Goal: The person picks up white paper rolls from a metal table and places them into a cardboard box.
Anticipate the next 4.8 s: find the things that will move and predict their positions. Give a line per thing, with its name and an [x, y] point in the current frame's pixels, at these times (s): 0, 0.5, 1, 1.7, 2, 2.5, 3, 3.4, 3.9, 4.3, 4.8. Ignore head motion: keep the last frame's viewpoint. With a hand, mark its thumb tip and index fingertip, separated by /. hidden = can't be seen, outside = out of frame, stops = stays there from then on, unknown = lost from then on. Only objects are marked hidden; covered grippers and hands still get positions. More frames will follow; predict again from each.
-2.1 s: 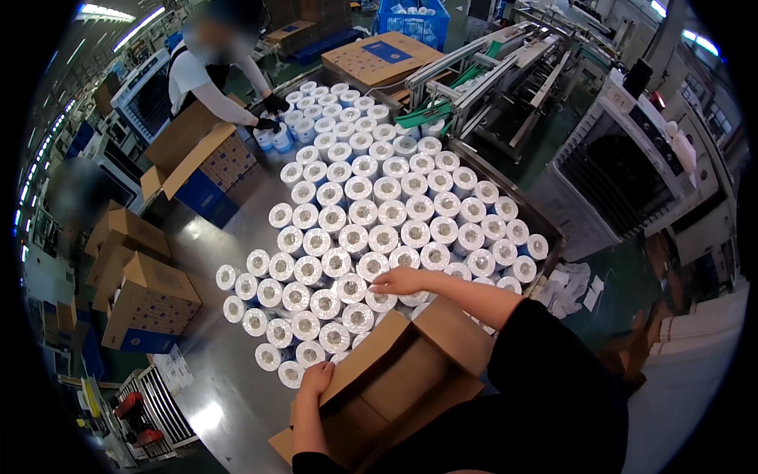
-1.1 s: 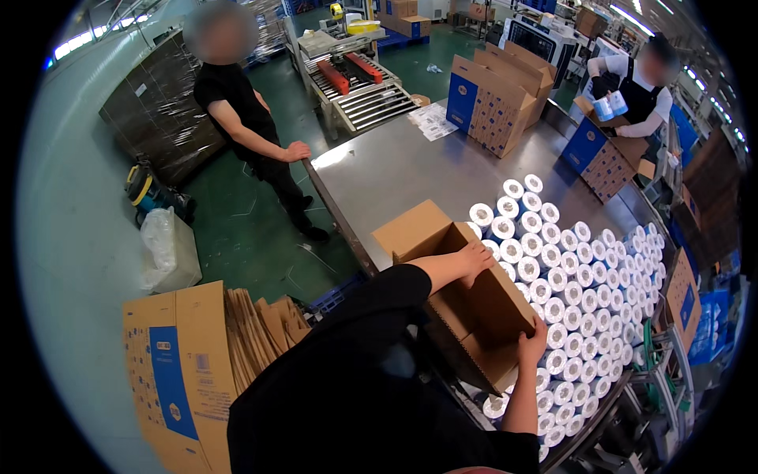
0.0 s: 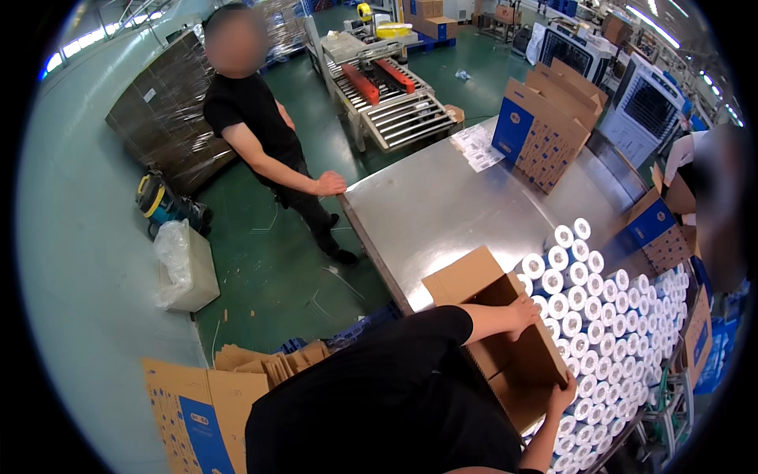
pair of wrapped white paper rolls: hidden hidden hidden hidden hidden [516, 284] [507, 294] [506, 296] [510, 299] [557, 212] [503, 242]
pair of wrapped white paper rolls: hidden hidden hidden hidden hidden [549, 339] [549, 335] [552, 334] [550, 335] [589, 323] [593, 361]
left hand: [511, 337]/[532, 316] [510, 328]/[531, 308] [505, 330]/[523, 307] [530, 309]/[516, 307] [502, 308]/[492, 303] [503, 305]/[518, 292] [503, 313]/[511, 311] [504, 315]/[502, 310] [508, 300]/[507, 290] [549, 202]/[549, 202] [508, 252]/[510, 254]
right hand: [556, 388]/[568, 372] [553, 378]/[565, 366] [553, 373]/[560, 365] [546, 377]/[559, 366] [546, 379]/[553, 374] [545, 347]/[559, 336] [540, 337]/[558, 330] [544, 336]/[561, 329] [541, 337]/[558, 330] [596, 327]/[607, 327] [595, 372]/[612, 370]

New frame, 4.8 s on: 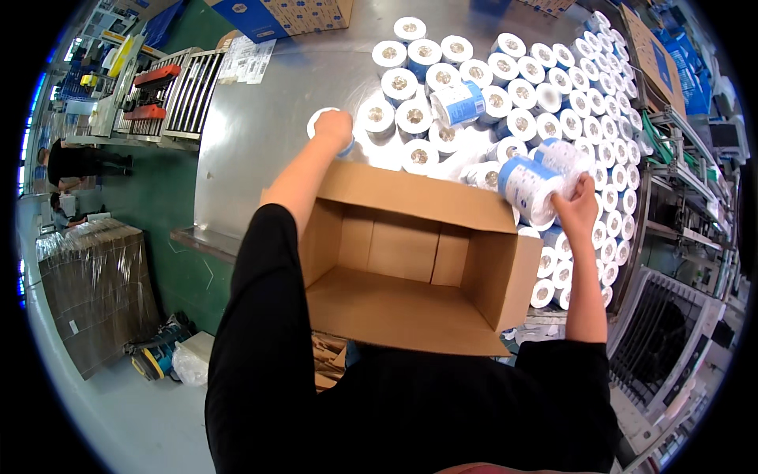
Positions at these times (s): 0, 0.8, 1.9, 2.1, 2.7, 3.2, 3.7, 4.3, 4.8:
pair of wrapped white paper rolls: [329, 128] [365, 122] [321, 230] stops
pair of wrapped white paper rolls: [545, 178] [579, 194] [359, 240] [365, 242] [414, 223] [355, 248] [352, 236] stops
pair of wrapped white paper rolls: hidden hidden hidden hidden [412, 152] [412, 152] [412, 152] [377, 91] [377, 166]
pair of wrapped white paper rolls: hidden hidden [484, 190] [484, 190] [483, 192] [481, 193] [479, 196] [495, 195] [421, 252]
left hand: [344, 132]/[350, 130] [360, 134]/[364, 118] [403, 151]/[402, 144] [410, 151]/[417, 135] [423, 184]/[426, 184] [358, 257]/[362, 245] [414, 149]/[422, 135] [354, 93]/[346, 79] [395, 259]/[401, 240]
right hand: [556, 192]/[579, 176] [589, 220]/[612, 197] [351, 270]/[349, 255] [351, 279]/[347, 266] [474, 205]/[493, 183] [471, 208]/[491, 184] [476, 212]/[490, 185] [505, 209]/[517, 188] [462, 299]/[450, 258]

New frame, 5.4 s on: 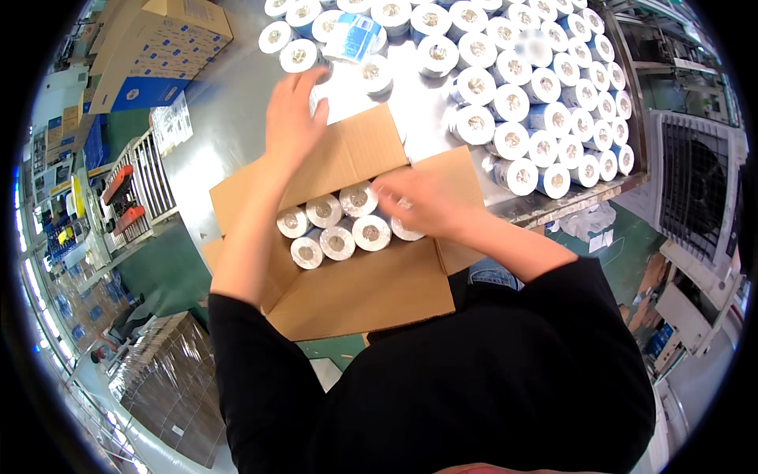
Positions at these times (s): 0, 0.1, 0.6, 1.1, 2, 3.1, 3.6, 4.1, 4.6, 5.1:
pair of wrapped white paper rolls: [352, 38] [352, 38] [312, 104] [369, 95] [270, 266] [277, 251] stops
pair of wrapped white paper rolls: [474, 105] [474, 105] [474, 105] [462, 101] [333, 231] [314, 234] stops
pair of wrapped white paper rolls: [288, 47] [288, 47] [288, 47] [288, 47] hidden [290, 64] [306, 256] [341, 213] [338, 207] [346, 203]
pair of wrapped white paper rolls: hidden hidden hidden hidden hidden [532, 162] [525, 159] [521, 157] [520, 151] [551, 131]
left hand: [326, 104]/[331, 77] [324, 71]/[342, 42] [311, 96]/[300, 82] [361, 106]/[371, 100] [275, 275]/[276, 262] [289, 65]/[281, 56] [261, 225]/[268, 212] [339, 226]/[348, 208] [336, 226]/[345, 203] [352, 216]/[357, 197]
right hand: [390, 195]/[387, 189] [432, 140]/[435, 130] [466, 134]/[487, 121] [465, 123]/[472, 90] [406, 246]/[365, 212] [525, 196]/[532, 176] [518, 174]/[536, 148] [514, 169]/[528, 143] [508, 164]/[522, 130] [556, 153]/[577, 130]

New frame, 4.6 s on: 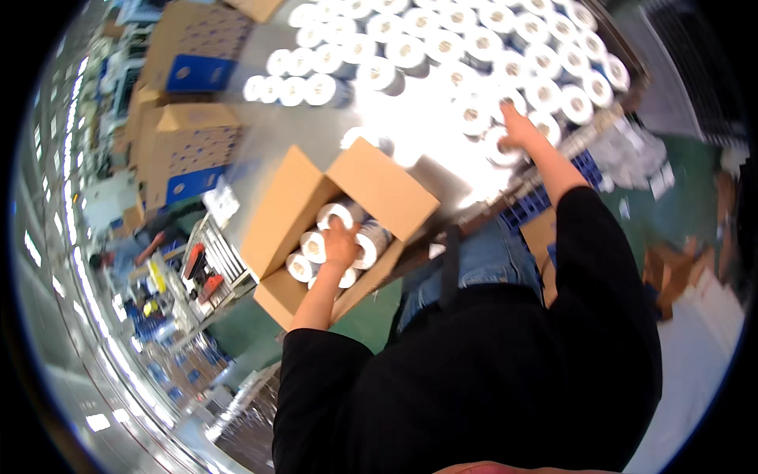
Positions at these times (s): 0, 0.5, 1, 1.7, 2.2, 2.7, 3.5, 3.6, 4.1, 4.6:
pair of wrapped white paper rolls: [351, 233] [358, 230] [370, 219] [354, 233] stops
pair of wrapped white paper rolls: [505, 126] [497, 92] [375, 208] stops
pair of wrapped white paper rolls: hidden hidden hidden [359, 160] [340, 118] [316, 107] [291, 290] stops
pair of wrapped white paper rolls: hidden hidden hidden [434, 110] [459, 109] [453, 103] [319, 274] [314, 274] [312, 266] [312, 266]
pair of wrapped white paper rolls: hidden hidden hidden hidden hidden hidden [262, 108] [262, 108] [283, 102] [285, 122]
pair of wrapped white paper rolls: hidden hidden hidden hidden hidden hidden [367, 77] [367, 77] [387, 73] [403, 81]
left hand: [356, 250]/[358, 229] [368, 238]/[368, 221] [380, 218]/[373, 205] [349, 155]/[331, 142] [345, 131]/[335, 113] [318, 114]/[312, 107] [303, 298]/[303, 284] [283, 267]/[284, 255] [294, 103]/[283, 90] [272, 135]/[268, 135]
right hand: [498, 143]/[498, 105] [515, 110]/[523, 75] [395, 213]/[371, 198] [400, 169]/[397, 154] [471, 129]/[463, 94] [467, 118]/[468, 89] [333, 281]/[319, 265] [329, 281]/[315, 262] [389, 87]/[418, 62] [399, 98]/[412, 69]

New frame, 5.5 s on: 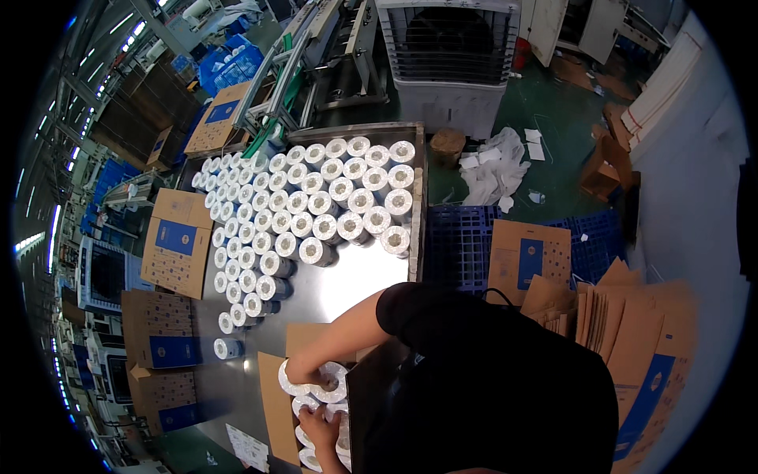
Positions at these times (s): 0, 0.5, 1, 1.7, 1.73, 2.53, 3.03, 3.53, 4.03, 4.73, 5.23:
white and gray air cooler: [448, 53] [448, 53] [448, 53] [448, 53] [448, 53] [442, 22] [444, 35] [446, 42] [451, 56] [459, 67] [442, 53]
left hand: [339, 416]/[324, 409] [325, 417]/[313, 409] [388, 334]/[388, 324] [415, 109]/[416, 111] [412, 99]/[413, 101] [360, 13]/[368, 14] [353, 19]/[351, 20] [360, 40]/[354, 41] [353, 50]/[347, 53] [374, 72]/[375, 75] [429, 169]/[432, 169]
right hand: [330, 378]/[318, 374] [320, 390]/[310, 387] [478, 286]/[480, 282] [524, 78]/[522, 90] [522, 63]/[519, 74] [539, 26]/[533, 28] [531, 33]/[533, 32] [536, 27]/[535, 26] [536, 35]/[534, 34] [538, 52]/[535, 56] [518, 50]/[516, 54]

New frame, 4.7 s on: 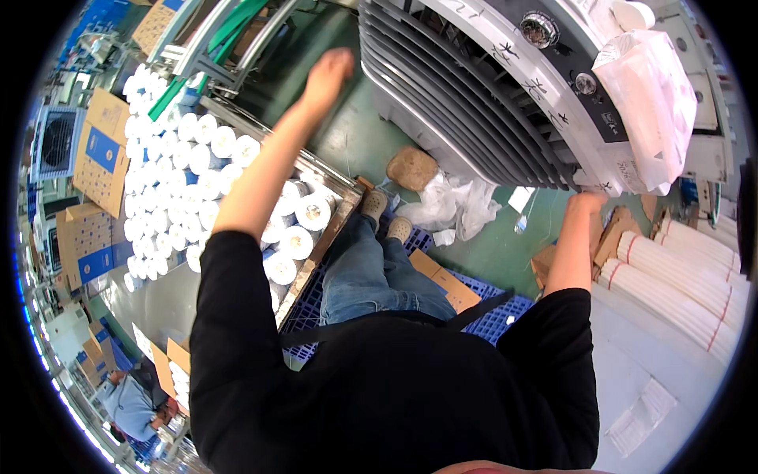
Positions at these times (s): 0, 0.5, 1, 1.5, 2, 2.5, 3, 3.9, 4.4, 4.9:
white and gray air cooler: [503, 95] [495, 72] [502, 65] [508, 66] [499, 89] [499, 85] [468, 80] stops
left hand: [345, 58]/[350, 56] [333, 252]/[339, 249] [384, 63]/[384, 69] [409, 42]/[410, 50] [408, 78]/[408, 89] [393, 95]/[412, 95] [423, 66]/[439, 84] [339, 291]/[339, 285] [283, 311]/[277, 302] [222, 339]/[225, 336]
right hand: [606, 192]/[600, 183] [589, 173]/[583, 164] [591, 183]/[588, 170] [599, 184]/[598, 179] [605, 196]/[596, 183] [579, 207]/[563, 203] [526, 166]/[506, 161] [404, 219]/[398, 222] [340, 263]/[342, 264] [274, 333]/[277, 330]

